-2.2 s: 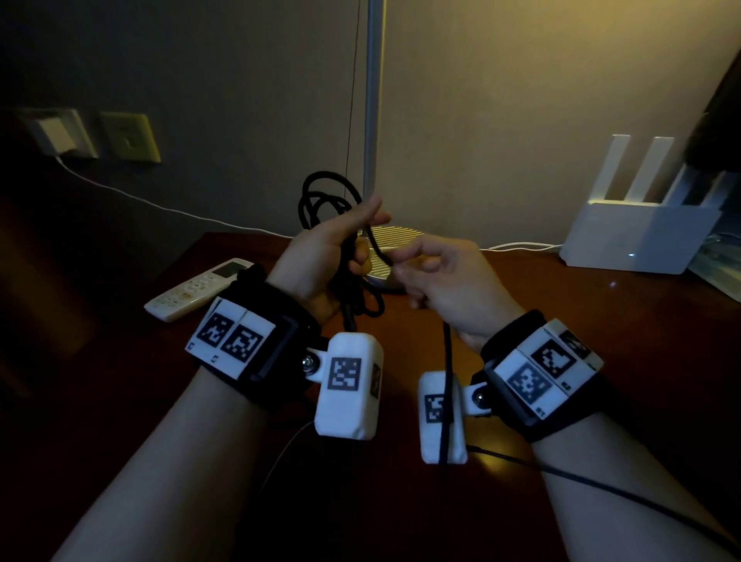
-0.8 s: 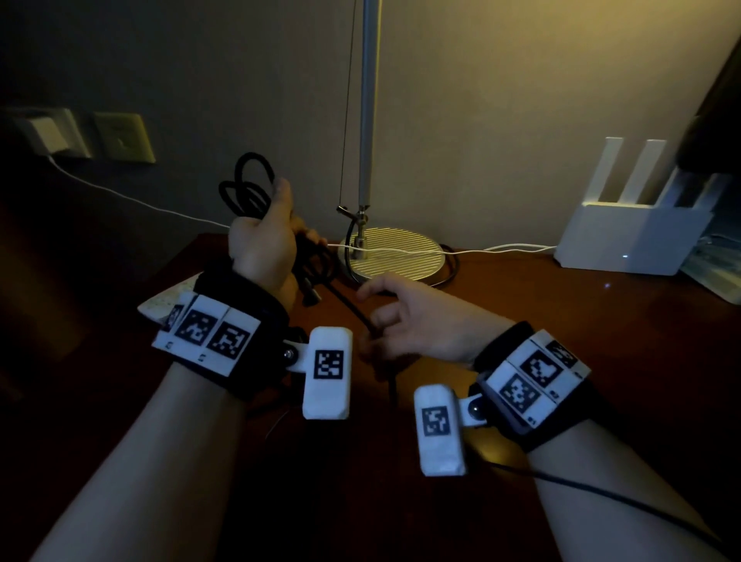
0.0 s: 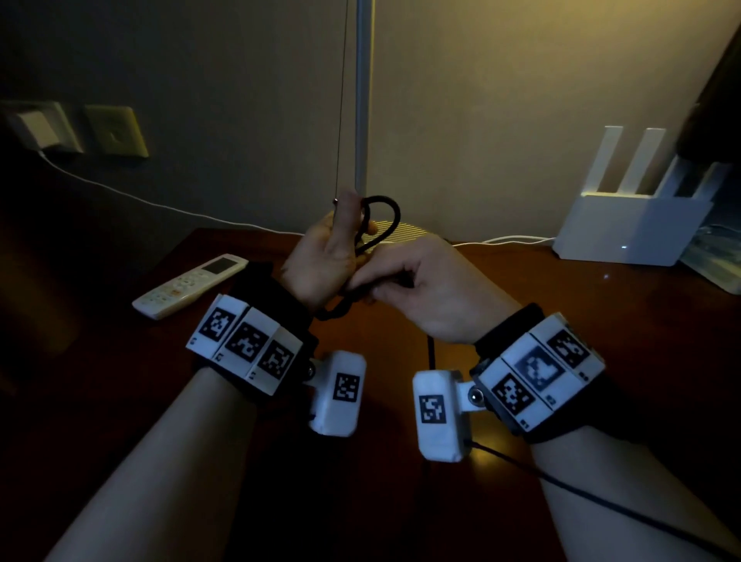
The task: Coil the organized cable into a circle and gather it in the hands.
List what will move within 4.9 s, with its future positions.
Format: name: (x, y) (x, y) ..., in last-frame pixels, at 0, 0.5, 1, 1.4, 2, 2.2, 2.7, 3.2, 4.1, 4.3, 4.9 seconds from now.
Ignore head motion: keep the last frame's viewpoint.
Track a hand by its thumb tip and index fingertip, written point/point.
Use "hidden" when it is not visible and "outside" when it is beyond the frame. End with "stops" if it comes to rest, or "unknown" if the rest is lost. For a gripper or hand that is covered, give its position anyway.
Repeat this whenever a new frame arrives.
black cable: (362, 238) (356, 242) (305, 219) (342, 236) (348, 223) (341, 251) (342, 256) (305, 243) (298, 235) (298, 240) (340, 214)
left hand: (355, 174)/(383, 226) (395, 294)/(394, 257) (338, 221)/(327, 227) (359, 265)/(352, 271) (403, 225)/(385, 252) (370, 197)/(367, 234) (370, 216)/(373, 242) (296, 188)/(307, 217) (271, 167)/(291, 208) (277, 172)/(289, 203) (370, 184)/(370, 238)
right hand: (369, 288)/(340, 279) (378, 277)/(385, 249) (399, 248)/(386, 256) (378, 269)/(358, 273) (413, 226)/(408, 225) (392, 253)/(376, 224) (380, 290)/(339, 249) (374, 319)/(360, 241) (365, 349)/(341, 315) (375, 347)/(340, 309) (367, 321)/(340, 288)

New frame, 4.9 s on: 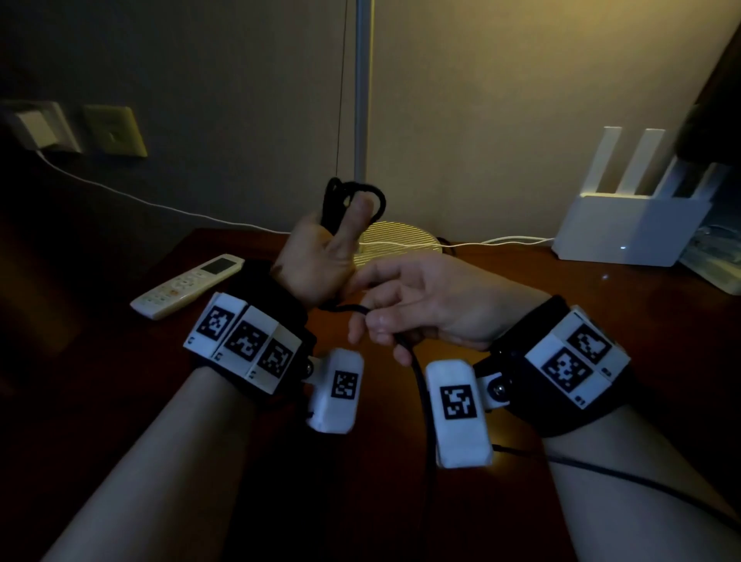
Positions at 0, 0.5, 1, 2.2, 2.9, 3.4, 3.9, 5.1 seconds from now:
black cable: (339, 214) (362, 252) (345, 246) (35, 329) (147, 396) (102, 287) outside (260, 321)
left hand: (370, 184)/(369, 238) (385, 341)/(398, 264) (360, 283)/(342, 246) (215, 313)/(164, 344) unknown
right hand: (366, 322)/(339, 288) (370, 287)/(384, 278) (364, 338)/(371, 277) unknown

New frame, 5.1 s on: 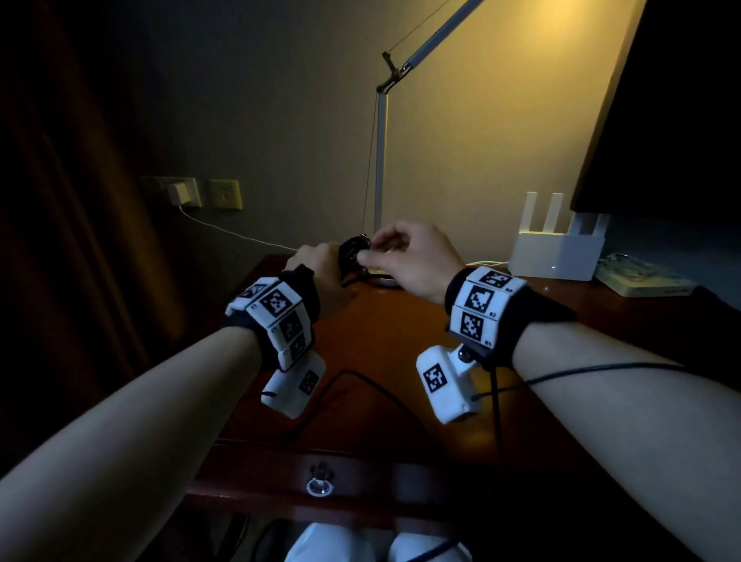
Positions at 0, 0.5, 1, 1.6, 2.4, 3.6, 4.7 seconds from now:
black cable: (352, 255) (327, 247) (341, 241) (347, 268) (330, 240) (359, 250) (335, 246)
left hand: (357, 289)/(343, 261) (328, 266)/(317, 246) (375, 240)/(366, 268) (379, 239)/(378, 263) (321, 183)/(328, 214) (363, 303)/(361, 256) (373, 261)/(359, 280)
right hand: (357, 255)/(369, 246) (381, 256)/(377, 254) (384, 225)/(374, 241) (371, 251)/(360, 281) (359, 327)/(349, 329) (364, 291)/(365, 262) (394, 217)/(383, 218)

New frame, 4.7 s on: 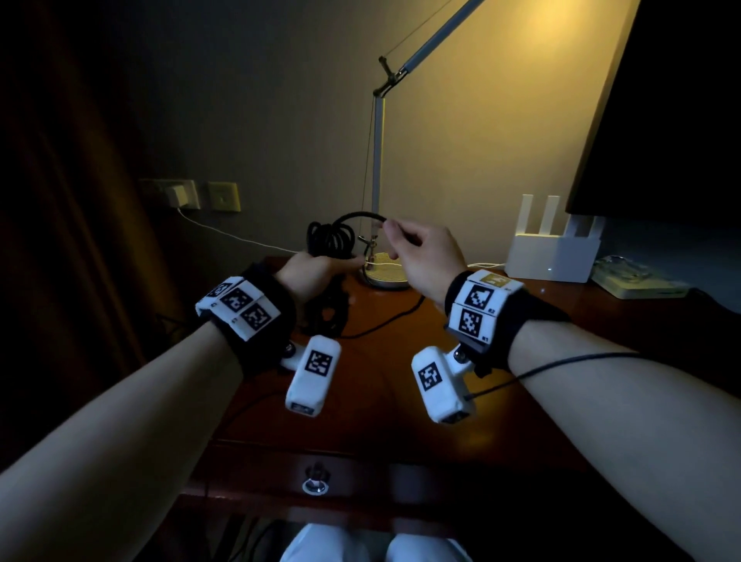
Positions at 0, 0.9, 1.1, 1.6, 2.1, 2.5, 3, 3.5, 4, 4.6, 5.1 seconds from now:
black cable: (330, 248) (352, 264) (343, 253) (332, 237) (314, 207) (330, 237) (347, 256) (319, 251) (333, 269) (347, 259) (337, 243)
left hand: (368, 262)/(354, 281) (388, 242)/(386, 268) (365, 217)/(368, 240) (347, 201)/(349, 226) (340, 193)/(321, 183) (374, 241)/(342, 250) (372, 307)/(363, 286) (350, 265)/(325, 268) (367, 249)/(360, 265) (381, 238)/(383, 258) (346, 205)/(352, 226)
right hand: (388, 219)/(378, 220) (380, 239)/(362, 261) (371, 257)/(359, 275) (359, 277)/(356, 314) (378, 306)/(348, 303) (358, 295)/(348, 284) (354, 269)/(373, 249) (379, 243)/(367, 233) (398, 211)/(380, 247) (367, 238)/(369, 251) (371, 281)/(354, 294)

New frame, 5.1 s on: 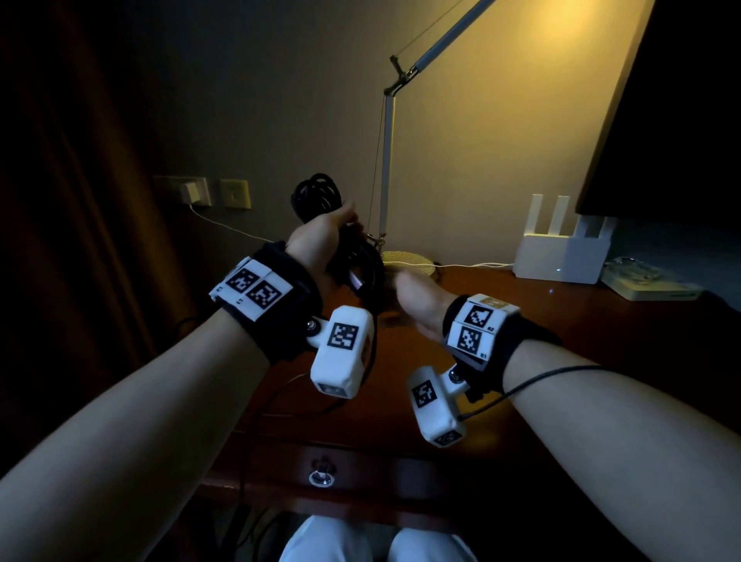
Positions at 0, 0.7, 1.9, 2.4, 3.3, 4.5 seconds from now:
black cable: (346, 240) (329, 209) (339, 288) (329, 236) (347, 251) (350, 227)
left hand: (356, 202)/(361, 223) (363, 195)/(327, 183) (385, 217)/(366, 267) (354, 260)/(331, 250) (384, 241)/(370, 259) (366, 196)/(372, 212)
right hand: (379, 277)/(362, 290) (367, 322)/(355, 295) (360, 271)/(366, 249) (369, 267)/(370, 273) (407, 192)/(409, 219) (387, 244)/(359, 270)

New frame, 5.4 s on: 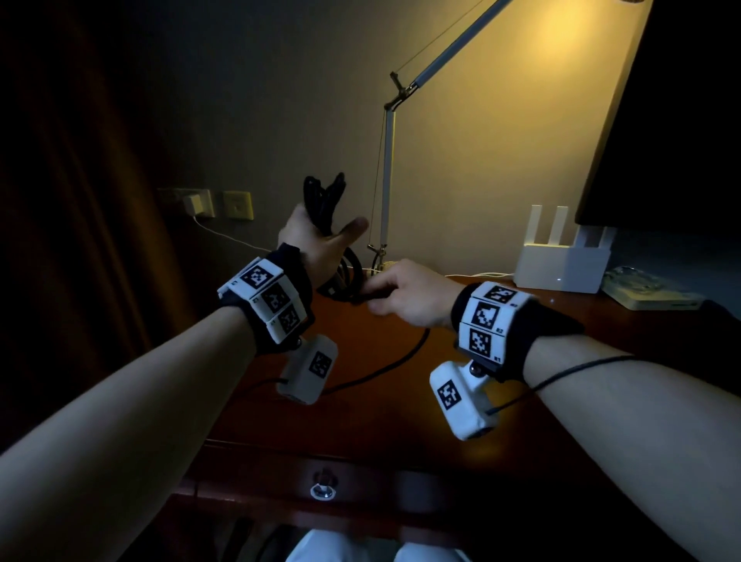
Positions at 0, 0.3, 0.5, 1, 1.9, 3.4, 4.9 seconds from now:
black cable: (324, 220) (309, 209) (302, 205) (346, 239) (333, 240) (350, 247) (334, 209)
left hand: (366, 214)/(325, 211) (331, 201)/(298, 193) (317, 200)/(285, 190) (364, 251)/(346, 246) (348, 260)/(332, 249) (379, 220)/(377, 245) (339, 168)/(344, 191)
right hand: (367, 307)/(349, 299) (385, 313)/(372, 289) (392, 315)/(381, 314) (366, 263)/(359, 262) (381, 270)/(374, 275) (391, 252)/(375, 235) (382, 280)/(371, 293)

